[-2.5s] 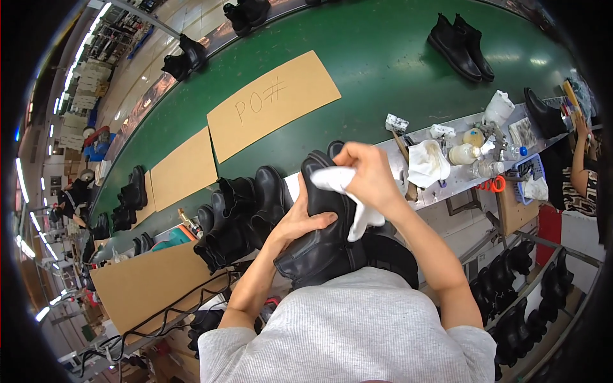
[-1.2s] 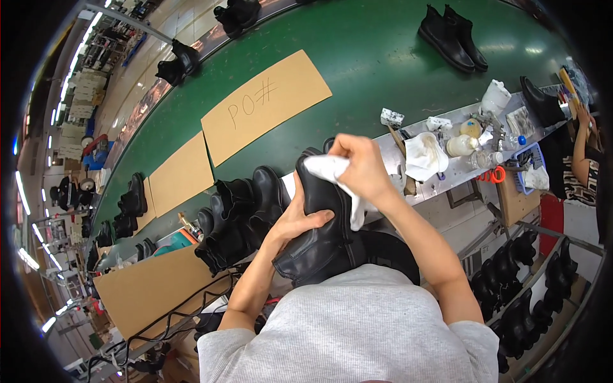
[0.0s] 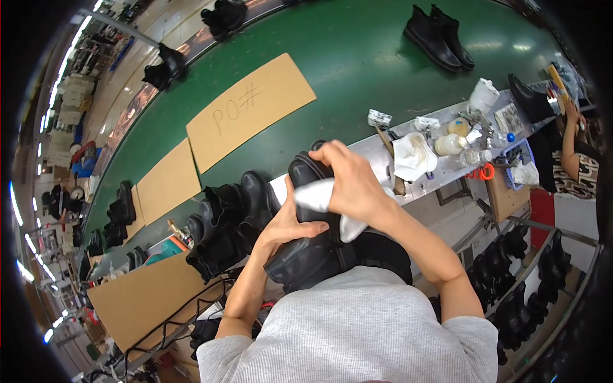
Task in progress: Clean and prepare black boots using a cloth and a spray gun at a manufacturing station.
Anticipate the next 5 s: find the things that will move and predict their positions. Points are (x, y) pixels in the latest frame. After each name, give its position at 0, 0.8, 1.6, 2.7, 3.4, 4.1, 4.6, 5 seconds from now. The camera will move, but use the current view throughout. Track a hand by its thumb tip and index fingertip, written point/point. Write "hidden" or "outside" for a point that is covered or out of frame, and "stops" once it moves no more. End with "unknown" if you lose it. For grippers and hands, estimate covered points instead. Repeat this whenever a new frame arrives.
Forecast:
black ankle boot: (308, 230) (302, 221) (305, 220) (314, 218) (317, 220) (318, 218) (304, 220) (273, 212)
white cloth with gray smudges: (330, 203) (388, 168) stops
white cloth with yellowish stain: (413, 156) (416, 153) (439, 187) (396, 214) (360, 196) (357, 215) (345, 163) (409, 142)
bottle of cream-colored liquid: (450, 145) (450, 145) (478, 133) (448, 153) stops
left hand: (326, 228)/(295, 174) (299, 206)/(306, 183) (303, 207)/(308, 180) (316, 203)/(305, 163) (330, 217)/(306, 159) (342, 210)/(303, 154) (305, 208)/(295, 163) (245, 181)/(273, 162)
right hand: (314, 183)/(321, 164) (429, 143)/(429, 141) (450, 166)/(462, 149) (374, 195)/(381, 180) (341, 164)/(329, 121) (328, 189)/(330, 127) (339, 125)/(352, 88) (348, 198)/(354, 153)

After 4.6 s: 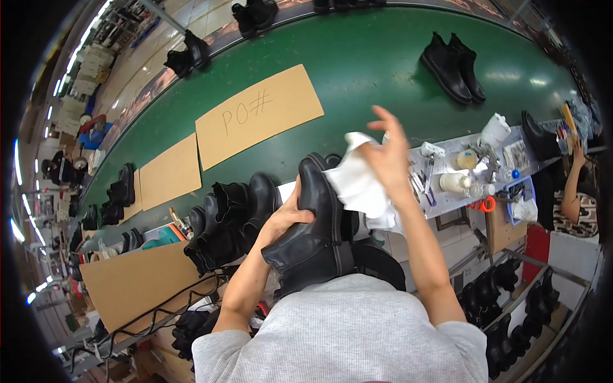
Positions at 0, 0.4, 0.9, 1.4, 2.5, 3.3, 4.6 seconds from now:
black ankle boot: (311, 230) (281, 217) (278, 211) (289, 222) (287, 229) (335, 158) (393, 167)
black ankle boot: (337, 172) (337, 172) (370, 188) (341, 187) (343, 204) stops
white cloth with yellowish stain: (358, 180) (421, 170) stops
spray gun with white cup: (490, 142) (490, 142) (490, 142) (490, 142) (490, 142) (488, 150) (505, 114)
left hand: (315, 219)/(310, 172) (259, 182)/(289, 168) (240, 199)/(283, 159) (263, 202)/(297, 191) (295, 214)/(291, 191) (343, 141)/(346, 121) (376, 116)/(397, 125)
right hand: (360, 144)/(378, 110) (355, 214)/(367, 171) (390, 201)/(382, 183) (342, 206)/(344, 181) (371, 214)/(354, 201) (478, 176)/(477, 173) (490, 166)/(487, 146)

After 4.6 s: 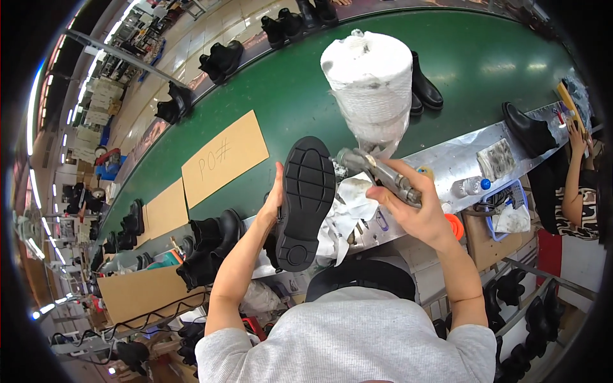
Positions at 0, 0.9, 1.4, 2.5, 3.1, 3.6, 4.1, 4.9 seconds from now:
black ankle boot: (305, 203) (273, 206) (251, 218) (270, 222) (271, 233) (266, 238) (273, 234) (131, 202)
black ankle boot: (272, 247) (272, 247) (272, 247) (272, 247) (272, 247) (272, 247) (244, 230) (123, 203)
spray gun with white cup: (374, 129) (311, 128) (294, 150) (302, 168) (460, 141) (450, 141) stops
left hand: (277, 162)/(313, 161) (236, 165)/(273, 156) (227, 183)/(247, 181) (265, 243)/(270, 223) (267, 240)/(253, 223) (259, 264)/(220, 256) (270, 254)/(258, 256) (140, 213)/(137, 212)
right hand: (371, 195)/(375, 171) (300, 197)/(305, 171) (299, 217)/(297, 193) (308, 230)/(309, 202) (447, 169)/(450, 166) (464, 179)/(480, 168) (492, 171)/(505, 153) (323, 180)/(324, 156)

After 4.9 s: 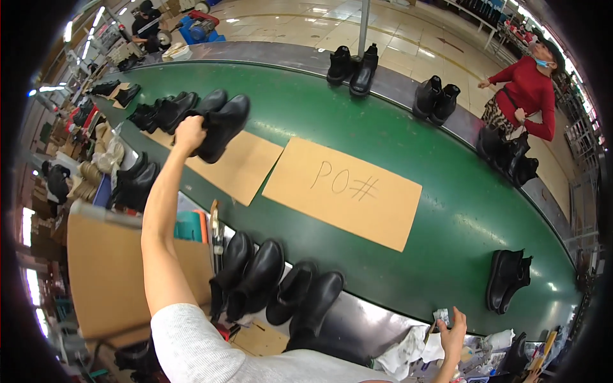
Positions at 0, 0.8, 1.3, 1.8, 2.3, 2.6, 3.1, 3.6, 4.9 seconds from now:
black ankle boot: (223, 127) (410, 211) stops
black ankle boot: (204, 110) (330, 171) (379, 199) stops
black ankle boot: (518, 278) (518, 278) (518, 278) (518, 278) (511, 284) (513, 276) (355, 312) (380, 326) (383, 315)
black ankle boot: (501, 281) (501, 281) (501, 281) (501, 281) (495, 267) (488, 278) (395, 333) (395, 333) (413, 327)
cardboard sheet marked PO#: (345, 190) (341, 185) (428, 221) (471, 254) stops
plain cardboard sheet: (238, 165) (216, 158) (286, 173) (405, 227) (398, 210) stops
left hand: (203, 131)/(200, 125) (230, 183)/(231, 163) (311, 195)/(314, 179) (431, 256)/(441, 240) (441, 283)/(450, 264) (429, 299)/(429, 275) (344, 302)/(344, 300) (359, 316)/(359, 305) (364, 297)/(387, 308)
right hand: (440, 325)/(455, 309) (361, 235)/(403, 216) (444, 265)/(464, 259) (493, 307)/(505, 299) (501, 266)/(512, 258) (494, 287)/(499, 281) (409, 343)/(415, 335) (404, 320)/(389, 318) (432, 325)/(415, 321)

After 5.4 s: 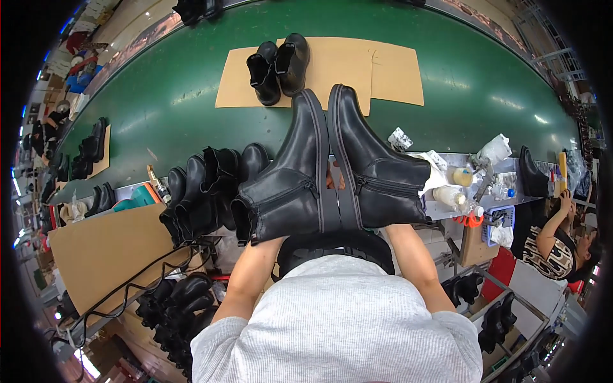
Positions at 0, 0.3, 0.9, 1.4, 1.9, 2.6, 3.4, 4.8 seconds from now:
black ankle boot: (290, 177) (317, 157) (301, 108) (303, 116) (275, 178) (291, 144) (293, 153) (333, 229)
black ankle boot: (374, 168) (370, 148) (344, 104) (344, 112) (344, 174) stops
white cloth with gray smudges: (384, 201) (384, 201) (384, 201) (384, 201) (384, 201) (381, 196) (416, 216) (438, 249)
clear plastic bottle: (470, 208) (470, 208) (470, 208) (470, 208) (470, 208) (470, 208) (470, 208) (487, 238)
left hand: (278, 157)/(310, 150) (309, 177)/(286, 136) (279, 122)/(292, 135) (281, 128)/(292, 142) (263, 185)/(281, 180) (261, 150)/(279, 155) (258, 152)/(276, 151) (310, 206)/(307, 192)
right hand: (374, 185)/(370, 173) (388, 136)/(389, 135) (371, 118)/(359, 127) (370, 127)/(357, 136) (359, 199)/(359, 186) (377, 184)/(387, 188) (425, 240)/(430, 235) (449, 242)/(468, 238)

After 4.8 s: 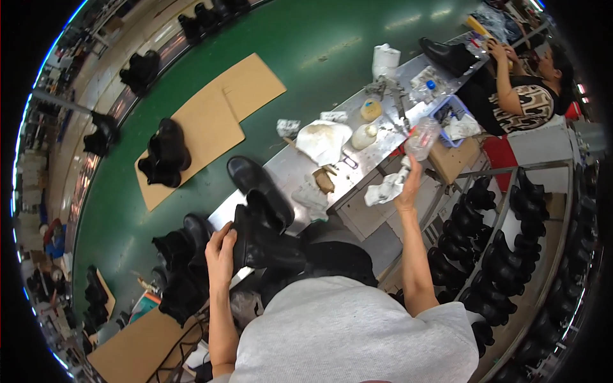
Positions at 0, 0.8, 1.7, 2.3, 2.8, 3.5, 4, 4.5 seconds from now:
black ankle boot: (265, 239) (264, 248) (247, 243) stops
white cloth with gray smudges: (387, 188) (284, 272) (262, 277) stops
clear plastic bottle: (421, 140) (374, 141) stops
right hand: (396, 173)/(410, 154) (292, 242)/(287, 231) (266, 257)/(271, 249) (265, 257)/(271, 248) (264, 249)/(269, 246) (266, 254)/(271, 246) stops

